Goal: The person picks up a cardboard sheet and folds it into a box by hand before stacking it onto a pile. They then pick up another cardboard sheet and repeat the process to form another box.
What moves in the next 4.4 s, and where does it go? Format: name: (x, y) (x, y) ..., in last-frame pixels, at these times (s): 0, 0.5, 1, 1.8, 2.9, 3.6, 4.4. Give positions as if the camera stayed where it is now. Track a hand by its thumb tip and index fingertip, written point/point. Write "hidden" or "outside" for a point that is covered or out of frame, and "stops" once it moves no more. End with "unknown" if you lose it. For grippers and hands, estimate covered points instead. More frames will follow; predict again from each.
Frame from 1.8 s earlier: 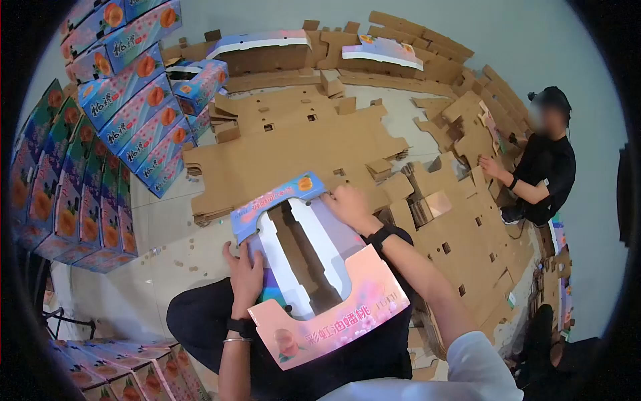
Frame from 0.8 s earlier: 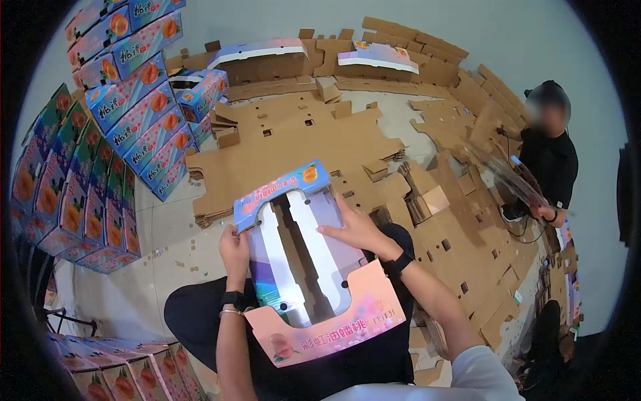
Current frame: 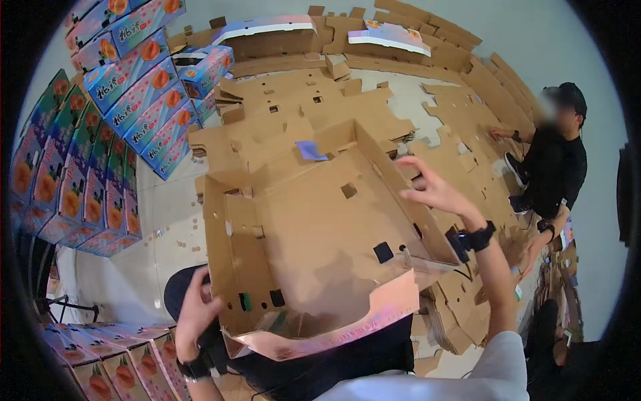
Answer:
peach-print cardboard box: (316, 241) (313, 154) (318, 119) (310, 140) (306, 137) (311, 145) (305, 140)
left hand: (224, 297)/(218, 267) (147, 217)/(156, 187) (276, 200)/(272, 192) (252, 177)/(262, 177) (297, 194)/(284, 175) (308, 209)/(308, 194) (266, 216)/(250, 220)
right hand: (403, 191)/(398, 171) (437, 184)/(433, 167) (376, 118)/(374, 120) (321, 184)/(318, 187) (352, 174)/(356, 178) (412, 171)/(414, 171) (354, 231)/(342, 217)

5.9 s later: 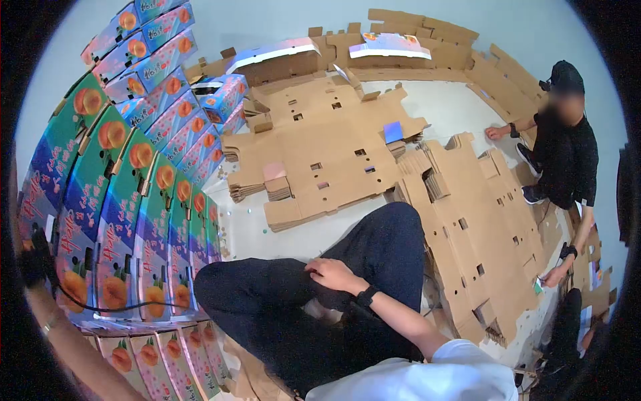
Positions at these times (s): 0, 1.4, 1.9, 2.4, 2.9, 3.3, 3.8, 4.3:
peach-print cardboard box: (48, 185) (297, 251) (302, 270) (301, 282) (300, 285) (295, 282) (291, 267) (297, 266)
right hand: (313, 275)/(309, 269) (382, 240)/(368, 230) (360, 283)/(370, 288) (345, 245)/(344, 232) (334, 246)/(338, 221) (329, 235)/(332, 222) (338, 211)/(340, 211) (249, 234)/(233, 221)

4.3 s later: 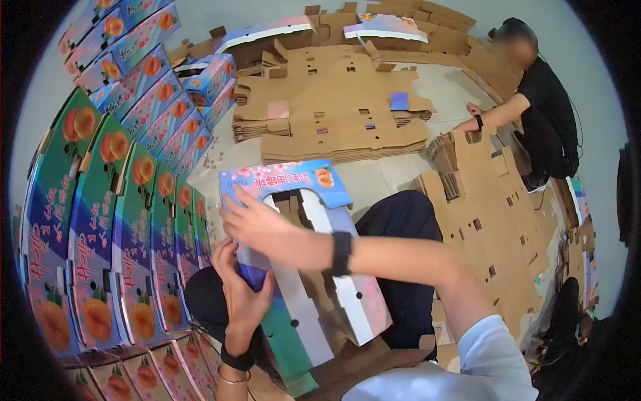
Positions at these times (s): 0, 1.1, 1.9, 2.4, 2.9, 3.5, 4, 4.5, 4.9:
peach-print cardboard box: (302, 271) (307, 272) (334, 192) (314, 141) (322, 136) stops
peach-print cardboard box: (52, 221) (52, 221) (52, 221) (52, 221) (52, 221) (49, 218) (227, 219) (299, 261) (302, 276)
left hand: (267, 273)/(231, 240) (238, 308)/(231, 294) (143, 317)/(144, 301) (214, 296)/(216, 295) (228, 281)/(228, 274) unknown
right hand: (244, 237)/(224, 222) (389, 236)/(382, 222) (445, 190)/(438, 191) (333, 163)/(330, 162) (298, 267)/(303, 266) (302, 270)/(306, 269) (376, 194)/(357, 189) (415, 198)/(404, 195) (367, 262)/(367, 262)

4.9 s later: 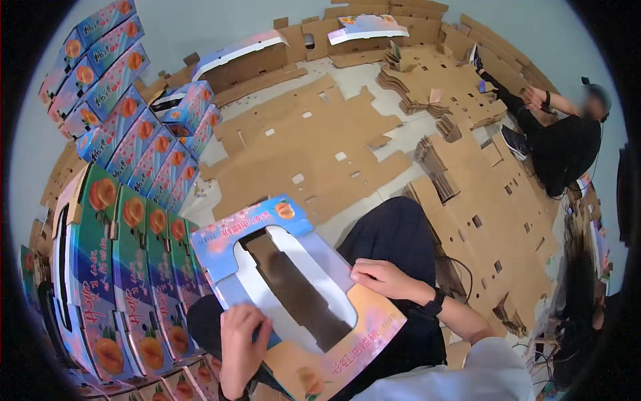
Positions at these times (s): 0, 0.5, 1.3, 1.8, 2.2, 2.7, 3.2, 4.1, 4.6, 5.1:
peach-print cardboard box: (295, 296) (288, 316) (287, 305) (293, 304) (293, 301) (293, 307) (286, 295) (311, 197) (302, 35) (294, 162)
left hand: (269, 326)/(264, 323) (307, 388)/(296, 383) (294, 365)/(282, 344) (239, 327)/(229, 300) (241, 317)/(224, 291) (240, 315)/(209, 301) (241, 312)/(244, 284) (203, 329)/(187, 315) (212, 317)/(199, 307) (216, 314)/(203, 304)
right hand: (356, 276)/(357, 275) (371, 316)/(380, 318) (314, 244)/(313, 229) (337, 240)/(333, 227) (340, 236)/(341, 206) (222, 297)/(215, 292) (249, 212)/(224, 203) (414, 124)/(393, 114) outside (336, 189)/(335, 185)

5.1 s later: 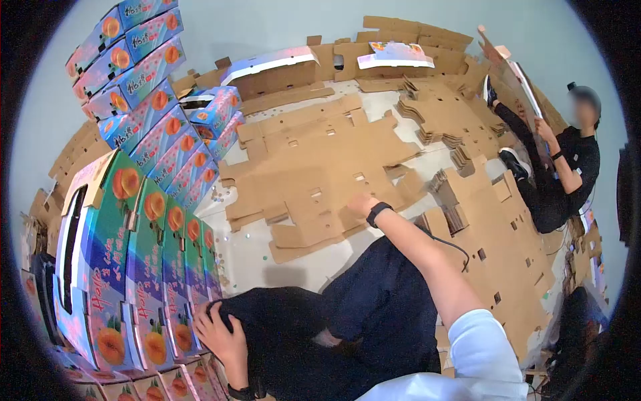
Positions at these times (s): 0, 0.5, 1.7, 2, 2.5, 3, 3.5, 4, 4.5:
peach-print cardboard box: (316, 180) (321, 179) (320, 196) (315, 164) stops
peach-print cardboard box: (95, 261) (95, 261) (95, 261) (95, 261) (89, 246) (133, 193) (310, 242) (312, 247) (320, 249)
left hand: (228, 318)/(217, 307) (304, 250)/(294, 222) (289, 243)/(277, 225) (288, 229)/(277, 210) (61, 208)/(49, 214) (131, 237)/(113, 240) (299, 261)/(289, 264) (295, 256)/(291, 259) (306, 264)/(298, 276)
right hand: (354, 211)/(353, 207) (407, 191)/(409, 184) (396, 194)/(408, 181) (380, 177)/(386, 163) (324, 339)/(311, 302) (351, 328)/(344, 299) (437, 279)/(430, 282) (336, 298)/(332, 269) (336, 316)/(329, 310)

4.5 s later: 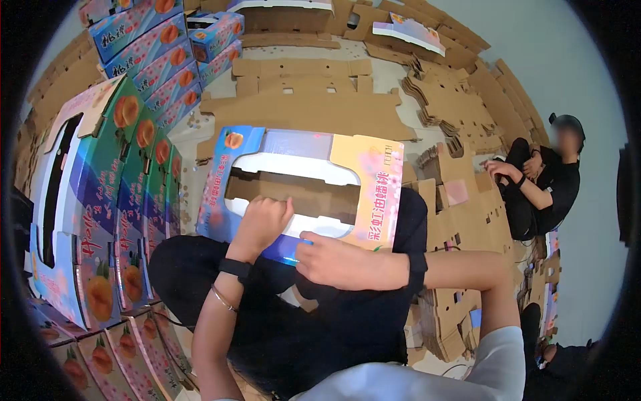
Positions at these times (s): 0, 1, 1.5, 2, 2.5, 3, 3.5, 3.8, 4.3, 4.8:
peach-print cardboard box: (301, 195) (330, 233) (333, 233) (335, 235) (340, 245) (340, 232) (347, 240) (356, 238) (372, 200) (395, 206)
left hand: (293, 205)/(279, 218) (313, 224)/(298, 232) (328, 246)/(312, 250) (325, 238)/(310, 245) (340, 268)/(330, 261) (349, 276)/(328, 275) (334, 261)/(313, 262) (261, 225)/(247, 224) (236, 184)/(244, 185) (226, 191)/(237, 194)
right hand: (319, 272)/(313, 264) (411, 229)/(418, 238) (360, 164)/(348, 147) (354, 164)/(352, 151) (278, 237)/(253, 231) (248, 226)/(251, 221) (348, 196)/(347, 187) (441, 153)/(443, 118) (500, 212)/(495, 204) (510, 174)/(501, 172)

